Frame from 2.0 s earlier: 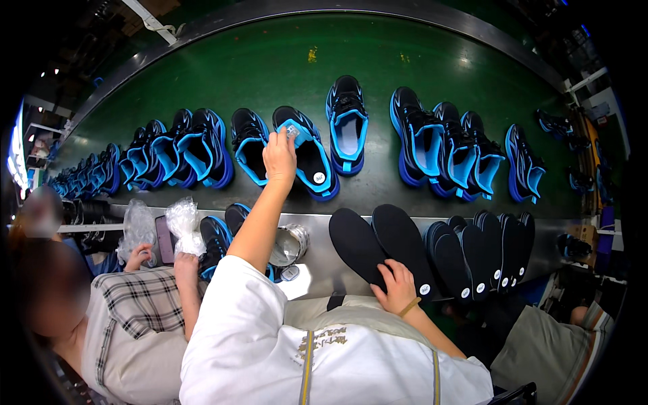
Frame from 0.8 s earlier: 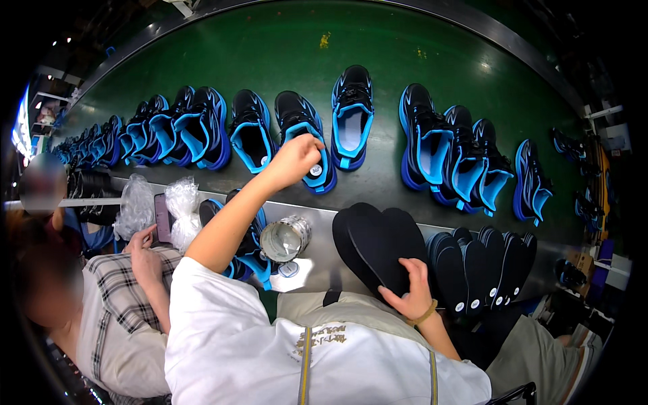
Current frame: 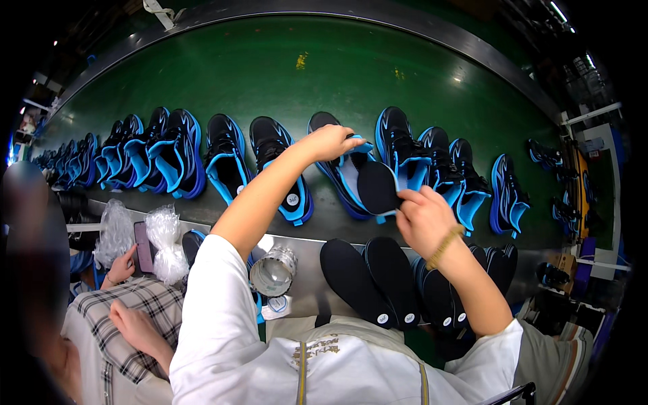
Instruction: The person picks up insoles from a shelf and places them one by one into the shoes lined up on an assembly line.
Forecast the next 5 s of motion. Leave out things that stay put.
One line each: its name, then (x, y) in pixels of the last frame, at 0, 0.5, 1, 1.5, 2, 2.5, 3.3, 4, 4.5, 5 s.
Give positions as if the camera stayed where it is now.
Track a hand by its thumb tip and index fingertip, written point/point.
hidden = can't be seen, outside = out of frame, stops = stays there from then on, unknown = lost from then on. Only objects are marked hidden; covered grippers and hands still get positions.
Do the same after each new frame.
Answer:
black insole with blue underside: (378, 188) (355, 172) (354, 172) (355, 174) hidden hidden (352, 184) (351, 185) (348, 191) (346, 194)
left hand: (362, 142)/(351, 138) (357, 146)/(341, 136) (352, 144)/(338, 154) (353, 146)/(342, 154) (355, 147)/(347, 152) (362, 162)/(351, 152) (344, 160)/(341, 151) (342, 161)/(338, 159) (344, 148)/(337, 147) (337, 154)/(325, 141)
right hand: (403, 215)/(406, 214) (351, 193)/(357, 183) (355, 192)/(357, 192) (354, 191)/(356, 187) (360, 198)/(351, 185) (343, 189)/(339, 175) (358, 218)/(365, 215) (416, 220)/(427, 201) (453, 226)/(461, 209) (419, 306)/(434, 291)

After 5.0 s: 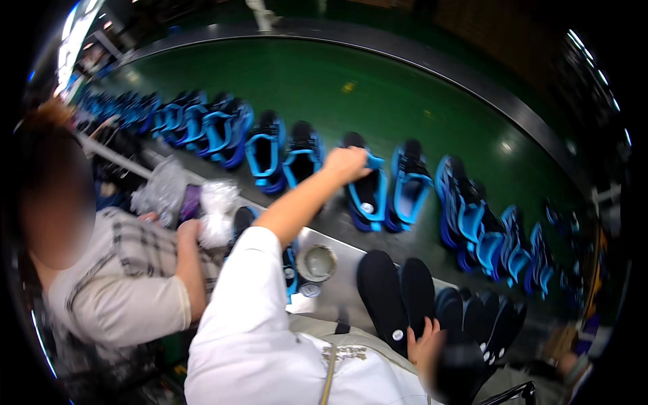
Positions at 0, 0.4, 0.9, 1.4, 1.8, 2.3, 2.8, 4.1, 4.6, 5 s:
black and blue sneaker: (362, 182) (362, 182) (381, 181) stops
black and blue sneaker: (408, 185) (408, 185) (408, 185) (415, 201) (417, 206) (417, 204) (417, 203) (421, 208) (426, 208) (440, 215)
black insole with blue underside: (417, 296) (421, 298) (474, 259) (445, 237) (427, 215) (421, 213) (417, 218) (423, 221) (428, 219) (440, 222)
left hand: (366, 170)/(358, 157) (356, 163)/(354, 152) (415, 179)/(420, 157) (430, 183)/(417, 183) (434, 191)/(424, 193) (433, 182)/(426, 191) (433, 184)/(425, 188) (418, 195)/(418, 187) (422, 177)/(419, 184) (439, 174)/(430, 178)
right hand: (411, 331)/(429, 319) (417, 335)/(436, 320) (478, 275)/(475, 275) (447, 234)/(447, 237) (427, 233)/(433, 228) (423, 223)/(424, 223) (423, 241)/(422, 231) (445, 247)/(450, 234) (465, 273)/(471, 259) (404, 337)/(421, 319)

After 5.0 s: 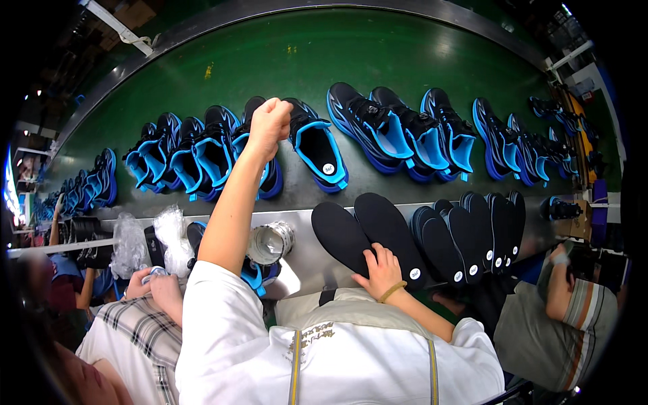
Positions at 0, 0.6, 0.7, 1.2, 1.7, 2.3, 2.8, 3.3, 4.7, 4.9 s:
black insole with blue underside: (342, 238) (370, 246) (382, 237) (430, 142) (387, 144) (384, 143) (383, 142) (386, 146) (383, 144) (390, 146)
black insole with blue underside: (387, 231) (387, 231) (387, 231) (387, 231) (387, 231) (387, 231) (387, 231) (387, 231) (387, 231) (428, 225)
left hand: (292, 108)/(283, 118) (298, 122)/(298, 117) (300, 125)/(305, 113) (383, 137)/(366, 114) (378, 107)/(358, 118) (381, 109)/(368, 121) (382, 110)/(370, 124) (376, 111)/(363, 104) (363, 106)/(361, 110) (350, 94)/(361, 94)
right hand: (357, 277)/(366, 253) (386, 278)/(398, 250) (415, 267)/(419, 243) (451, 181)/(456, 171) (406, 158)/(408, 158) (397, 168)/(400, 160) (383, 157)/(382, 155) (395, 170)/(393, 166) (433, 261)/(442, 242) (433, 255)/(445, 239)

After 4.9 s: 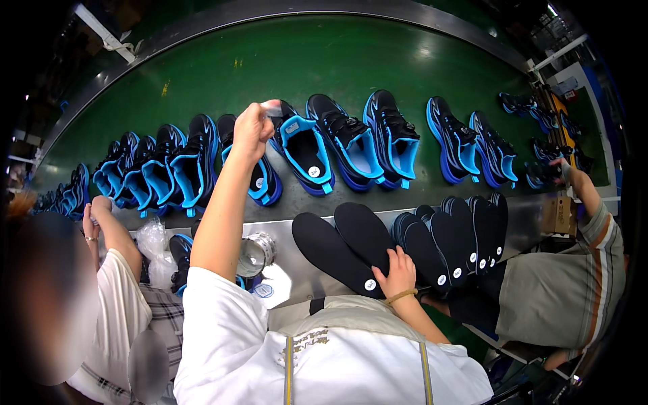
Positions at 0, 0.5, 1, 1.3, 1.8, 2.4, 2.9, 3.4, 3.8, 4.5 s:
black insole with blue underside: (364, 238) (431, 222) (379, 170) (352, 146) (349, 147) (345, 149) (344, 154) (348, 154) stops
left hand: (267, 108)/(279, 107) (357, 143)/(337, 128) (354, 122)/(337, 125) (354, 125)/(335, 133) (353, 122)/(334, 134) (351, 126)/(331, 137) (349, 128)/(329, 139) (346, 126)/(334, 110) (341, 142)/(339, 127) (331, 141)/(332, 135)
right hand: (378, 269)/(391, 252) (433, 249)/(434, 242) (375, 166)/(377, 166) (356, 164)/(358, 157) (358, 169)/(357, 165) (353, 166)/(354, 164) (360, 180)/(356, 172) (358, 186)/(363, 182) (358, 187)/(363, 183) (410, 211)/(406, 194)

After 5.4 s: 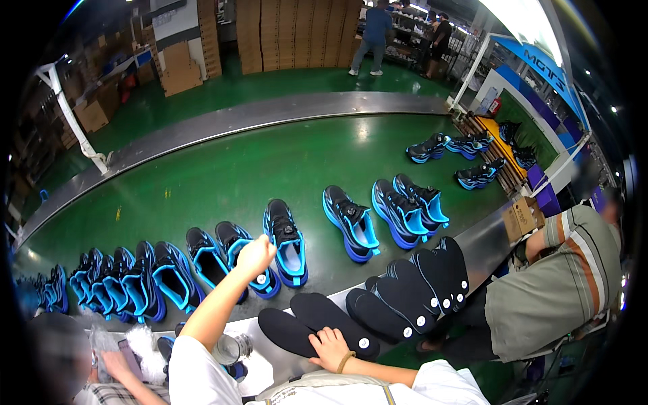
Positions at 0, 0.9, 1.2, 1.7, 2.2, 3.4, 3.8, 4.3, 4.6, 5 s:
black insole with blue underside: (291, 332) (325, 247) (331, 245) (306, 241) (300, 244) (297, 256) (306, 252) stops
left hand: (271, 246)/(263, 248) (292, 214)/(290, 225) (305, 247)/(290, 225) (288, 212)/(285, 232) (286, 217)/(285, 237) (288, 226)/(282, 242) (288, 224)/(276, 219) (297, 248)/(290, 243) (287, 240)/(281, 237) (290, 240)/(284, 238)
right hand: (313, 361)/(311, 337) (344, 257)/(348, 257) (357, 249)/(360, 250) (316, 261)/(319, 259) (309, 252)/(309, 251) (315, 273)/(307, 264) (326, 275)/(322, 271) (337, 288)/(335, 281) (333, 276)/(329, 267) (378, 324)/(379, 305)

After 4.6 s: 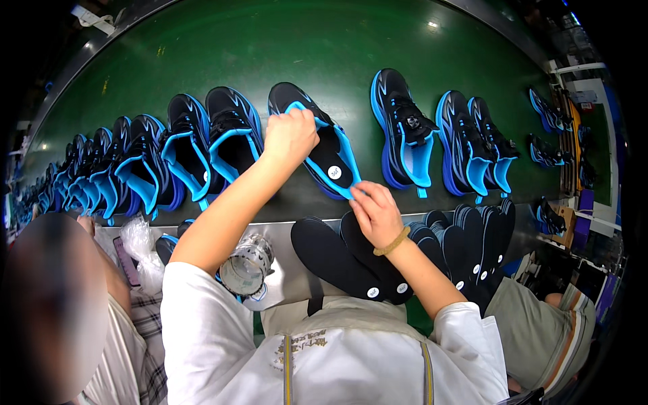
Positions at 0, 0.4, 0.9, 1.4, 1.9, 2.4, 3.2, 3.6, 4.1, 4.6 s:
black and blue sneaker: (404, 130) (404, 130) (404, 130) (403, 132) (398, 128) (406, 146) (398, 142) (395, 144) (390, 142) (397, 140)
black insole with blue underside: (367, 251) (367, 251) (386, 253) (486, 262) (501, 205) (436, 172) (418, 151) (417, 151) (408, 153) (419, 160)
left hand: (307, 130)/(300, 124) (312, 131)/(304, 126) (278, 84)/(293, 89) (420, 154)/(403, 139) (402, 140)/(404, 107) (421, 126)/(391, 129) (415, 124)/(398, 133) (407, 125)/(391, 137) (403, 126)/(387, 136) (409, 142)/(406, 128)
right hand: (357, 205)/(356, 192) (385, 280)/(397, 258) (388, 277)/(403, 262) (471, 273)/(469, 273) (487, 196)/(483, 201) (429, 172)/(429, 172) (411, 174)/(411, 172) (406, 170)/(406, 165) (405, 186)/(399, 171) (404, 194)/(410, 189)

